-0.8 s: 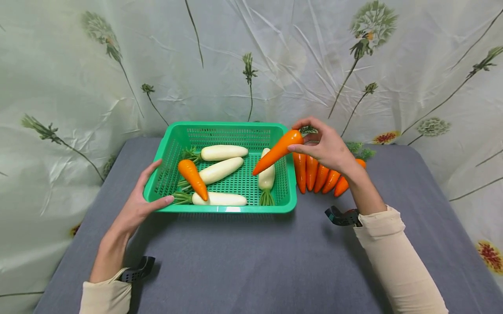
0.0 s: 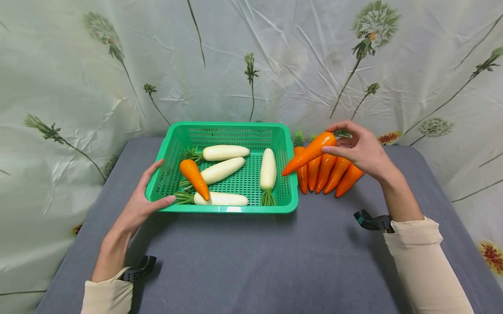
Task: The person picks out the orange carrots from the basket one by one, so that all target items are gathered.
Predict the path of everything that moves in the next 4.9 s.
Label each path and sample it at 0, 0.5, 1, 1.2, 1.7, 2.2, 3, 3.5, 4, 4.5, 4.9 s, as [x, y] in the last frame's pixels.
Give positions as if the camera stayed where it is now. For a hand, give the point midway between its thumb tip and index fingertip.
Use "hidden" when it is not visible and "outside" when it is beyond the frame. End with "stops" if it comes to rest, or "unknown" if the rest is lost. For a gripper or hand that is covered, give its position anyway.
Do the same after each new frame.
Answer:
orange carrot: [311, 152] [334, 154] [352, 164] [357, 170] [365, 180] [363, 184] stops
right hand: [324, 140] [349, 144] [365, 154] [370, 159] [376, 168] [371, 172] [371, 172] [375, 167] [366, 159] [340, 151] [318, 147]

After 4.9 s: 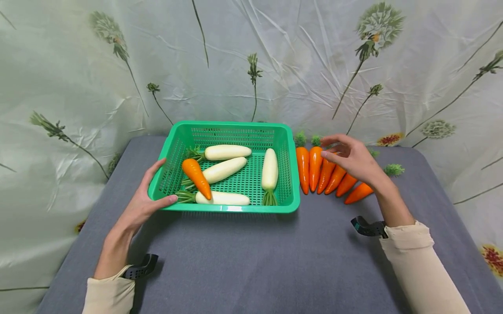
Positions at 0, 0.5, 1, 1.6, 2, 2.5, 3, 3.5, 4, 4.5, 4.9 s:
orange carrot: [196, 177] [196, 177] [196, 177] [196, 177] [196, 177] [196, 177] [196, 177] [197, 177] [201, 175] [209, 164] [227, 153]
right hand: [320, 148] [300, 148] [278, 147] [249, 156] [234, 162] [219, 172] [204, 181] [197, 185] [202, 185] [207, 176] [221, 166]

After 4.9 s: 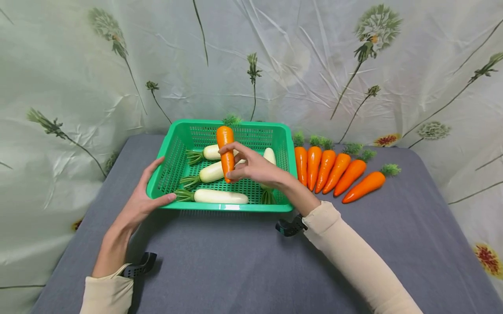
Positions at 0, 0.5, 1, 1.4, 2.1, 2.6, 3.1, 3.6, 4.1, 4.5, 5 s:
orange carrot: [226, 152] [245, 143] [261, 139] [275, 138] [307, 137] [329, 137] [348, 144] [362, 154] [374, 166] [380, 179] [380, 188]
right hand: [220, 165] [240, 152] [257, 149] [269, 146] [299, 145] [323, 140] [343, 147] [357, 158] [368, 168] [374, 181] [375, 188]

